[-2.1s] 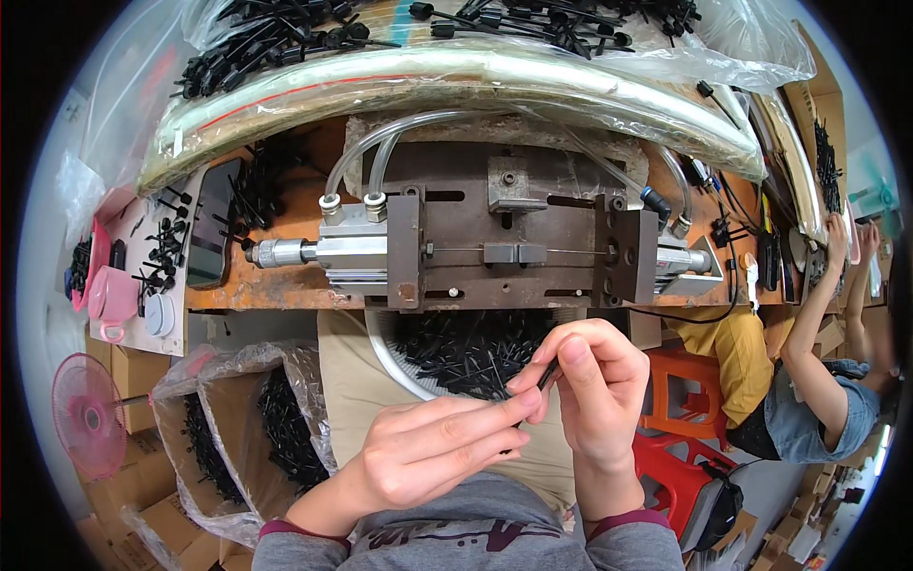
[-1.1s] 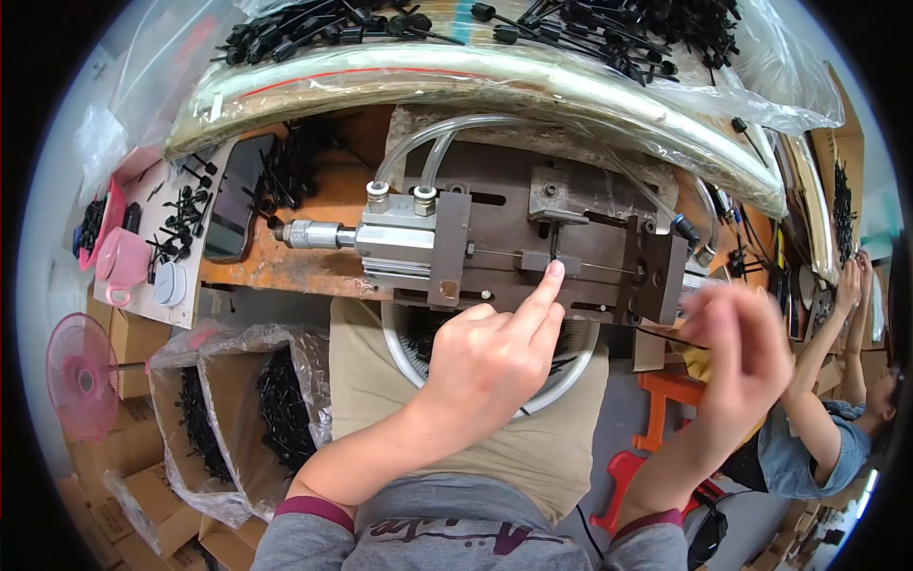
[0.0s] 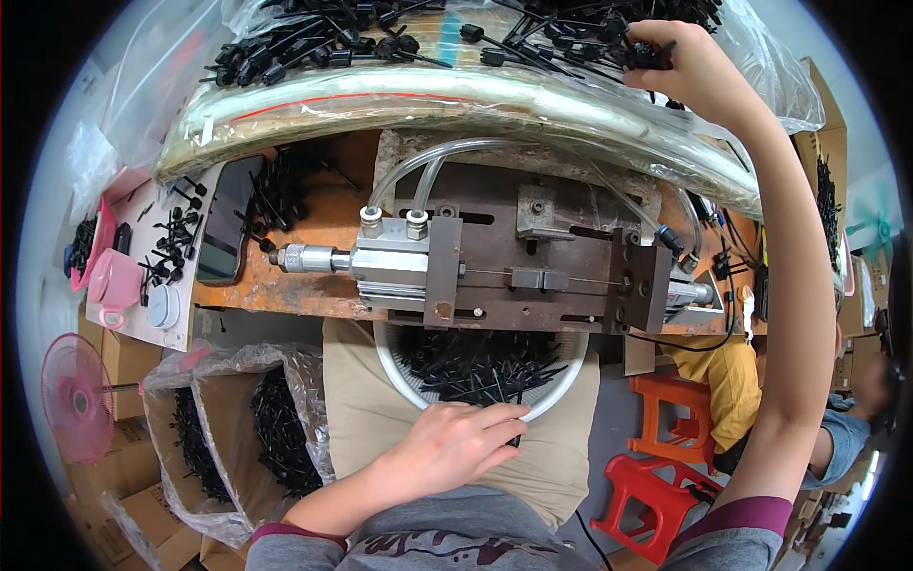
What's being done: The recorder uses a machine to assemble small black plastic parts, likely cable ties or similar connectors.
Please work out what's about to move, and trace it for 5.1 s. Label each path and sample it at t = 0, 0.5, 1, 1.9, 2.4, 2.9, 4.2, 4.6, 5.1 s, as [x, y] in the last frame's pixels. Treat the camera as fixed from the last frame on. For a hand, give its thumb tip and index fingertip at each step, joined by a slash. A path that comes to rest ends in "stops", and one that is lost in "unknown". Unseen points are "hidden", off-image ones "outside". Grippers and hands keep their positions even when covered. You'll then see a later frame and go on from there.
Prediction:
bunch of black plastic stems: [645, 54] [626, 61] [630, 56] [771, 157] [629, 352] [680, 331] [657, 354] [650, 361] [661, 378]
black plastic stem with round head: hidden hidden hidden hidden [566, 398] [531, 309] hidden hidden hidden
black plastic stem with round head: hidden hidden hidden hidden hidden hidden [594, 415] [550, 341] [539, 272]
left hand: [517, 454]/[519, 430] [521, 464]/[521, 443] [519, 459]/[524, 439] [524, 431]/[530, 363] [536, 451]/[551, 419] [530, 422]/[533, 390] [556, 464]/[576, 418] [513, 410]/[520, 383] [524, 355]/[529, 328]
right hand: [636, 77]/[626, 44] [630, 85]/[618, 56] [631, 81]/[622, 52] [707, 152]/[706, 134] [577, 353]/[589, 327] [670, 327]/[681, 306] [628, 354]/[627, 340] [616, 351]/[620, 337] [644, 366]/[625, 353]

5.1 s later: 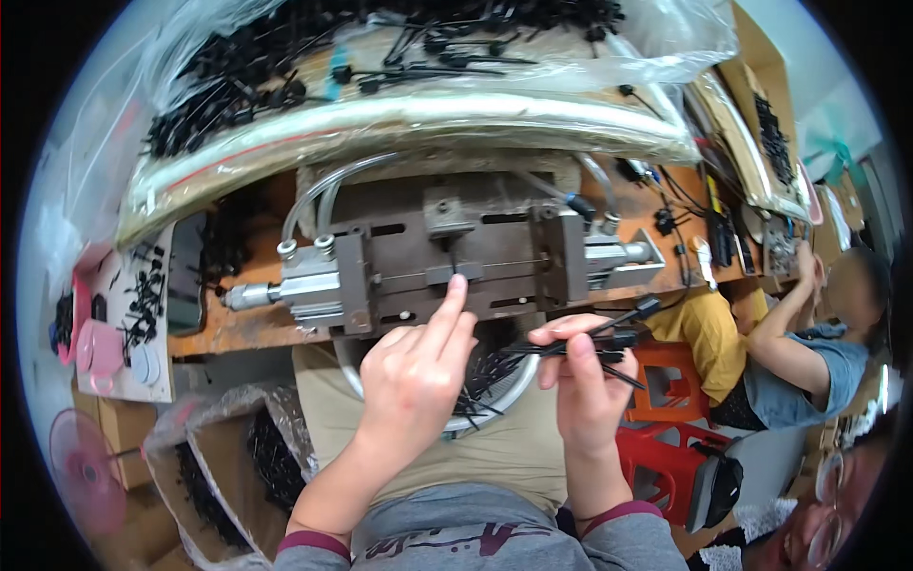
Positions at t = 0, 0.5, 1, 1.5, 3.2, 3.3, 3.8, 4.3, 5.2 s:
bunch of black plastic stems: [596, 343] [624, 358] [556, 341] [587, 364] [579, 370] [581, 370] [558, 367] hidden hidden
black plastic stem with round head: [454, 266] [456, 259] [459, 291] hidden hidden hidden hidden hidden hidden
black plastic stem with round head: hidden hidden [525, 396] [458, 267] hidden hidden hidden hidden hidden
black plastic stem with round head: hidden hidden hidden hidden hidden hidden [507, 362] [458, 259] hidden
black plastic stem with round head: hidden hidden hidden hidden hidden hidden hidden [577, 352] [525, 355]
left hand: [464, 347]/[461, 320] [469, 342]/[465, 318] [524, 442]/[528, 391] [471, 350]/[467, 326] [465, 343]/[465, 319] [465, 341]/[466, 317] [503, 410]/[504, 376] [468, 342]/[467, 318] [506, 425]/[524, 398]
right hand: [575, 335]/[554, 325] [592, 344]/[589, 324] [528, 349]/[527, 323] [557, 336]/[578, 330] [538, 355]/[561, 344] [538, 356]/[557, 344] [521, 371]/[523, 352] [550, 357]/[544, 338] [529, 356]/[510, 357]

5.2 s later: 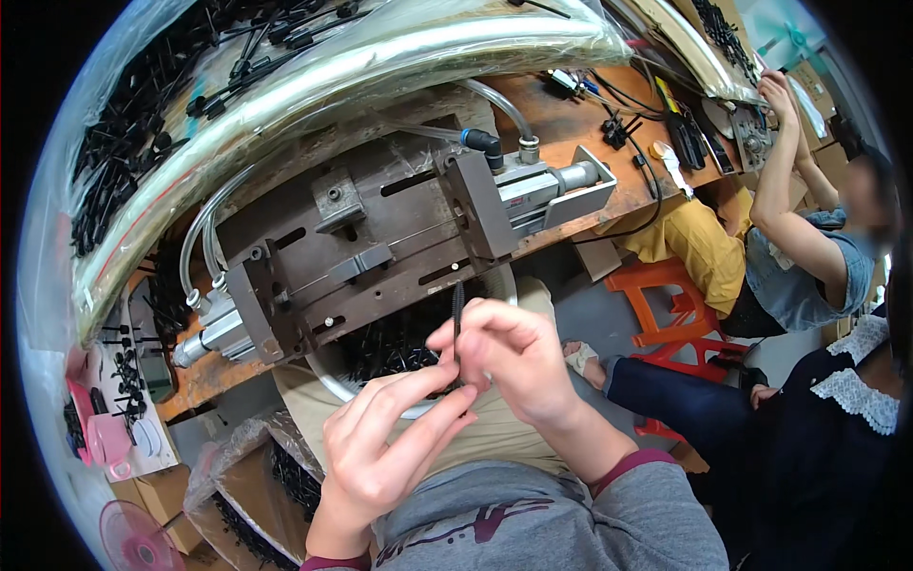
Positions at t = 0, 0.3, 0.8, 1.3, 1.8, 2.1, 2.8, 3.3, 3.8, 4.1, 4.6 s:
black plastic stem with round head: [458, 335] [483, 340] [486, 343] [472, 342] [366, 255] [361, 247] [443, 349] hidden hidden hidden hidden
left hand: [460, 416]/[465, 387] [475, 426]/[471, 402] [470, 422]/[468, 397] [463, 422]/[459, 401] [408, 338]/[390, 319] [403, 327]/[385, 312] [449, 424]/[440, 406] [433, 407]/[440, 378] [453, 379]/[468, 361] [443, 382]/[449, 362] [463, 380]/[441, 332]
right hand: [461, 337]/[442, 342] [500, 292]/[462, 298] [501, 303]/[473, 314] [475, 322]/[461, 324] [471, 334]/[455, 327] [478, 337]/[463, 336] [516, 310]/[532, 287] [499, 307]/[512, 300] [497, 308]/[509, 303] stops

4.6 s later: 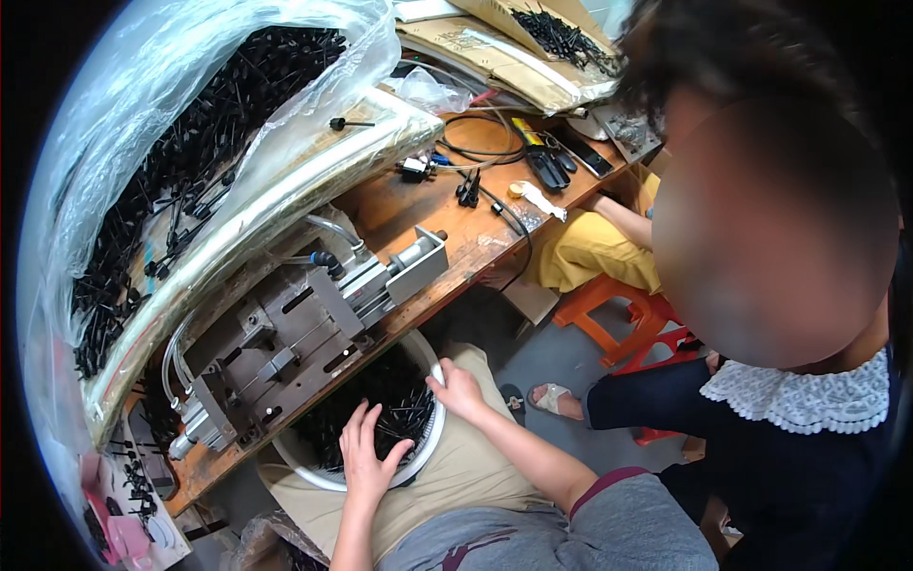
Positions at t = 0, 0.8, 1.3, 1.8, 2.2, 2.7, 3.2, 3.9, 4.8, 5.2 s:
left hand: [410, 445]/[377, 409] [418, 453]/[409, 434] [424, 466]/[420, 452] [404, 457]/[404, 442] [407, 461]/[408, 452] [400, 458]/[397, 442] [363, 441]/[344, 417] [335, 438]/[314, 417] [299, 438]/[284, 417] [304, 437]/[286, 417]

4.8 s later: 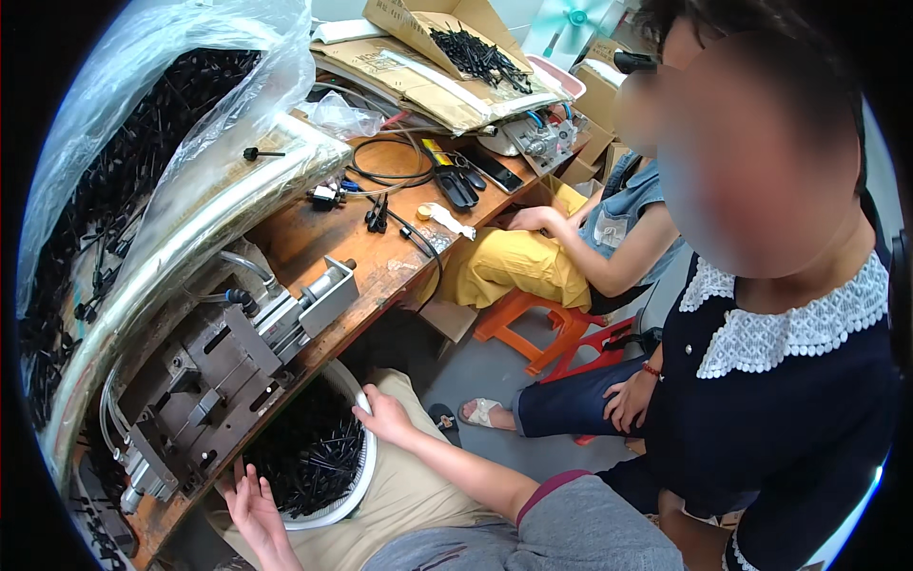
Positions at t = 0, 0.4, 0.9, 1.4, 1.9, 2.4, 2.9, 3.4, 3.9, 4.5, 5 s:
left hand: [241, 481]/[223, 461] [245, 480]/[224, 460] [243, 479]/[224, 461] [244, 480]/[223, 459] [272, 483]/[252, 459] [318, 483]/[290, 457] [340, 492]/[310, 462] [354, 495]/[326, 463] [364, 505]/[352, 479] [315, 485]/[299, 465] [298, 478]/[282, 459]
right hand: [355, 409]/[365, 397] [356, 409]/[365, 396] [355, 409]/[364, 395] [355, 409]/[365, 396] [416, 344]/[433, 324] [573, 257]/[585, 244] [616, 211]/[624, 197] [606, 213]/[613, 199] [598, 189]/[604, 171] [398, 393]/[411, 402] [381, 422]/[383, 418]

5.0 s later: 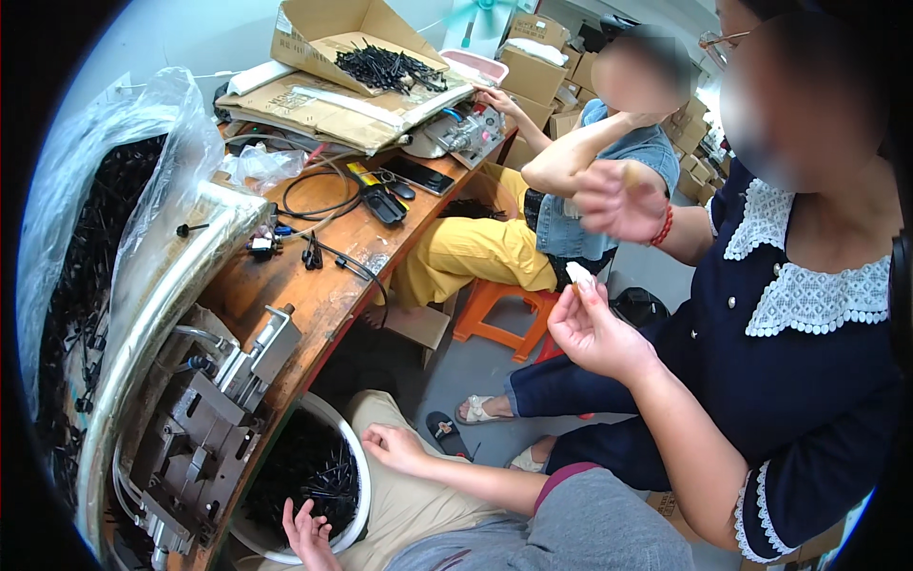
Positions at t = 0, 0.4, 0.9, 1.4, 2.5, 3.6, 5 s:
left hand: [302, 513]/[285, 499] [294, 522]/[278, 508] [310, 510]/[294, 495] [311, 519]/[302, 503] [311, 519]/[310, 507] [314, 522]/[307, 509] [354, 537]/[334, 514]
right hand: [366, 444]/[368, 440] [368, 440]/[364, 429] [379, 345]/[388, 311] [374, 406]/[378, 387] [376, 419]/[376, 404] [377, 419]/[377, 405] outside

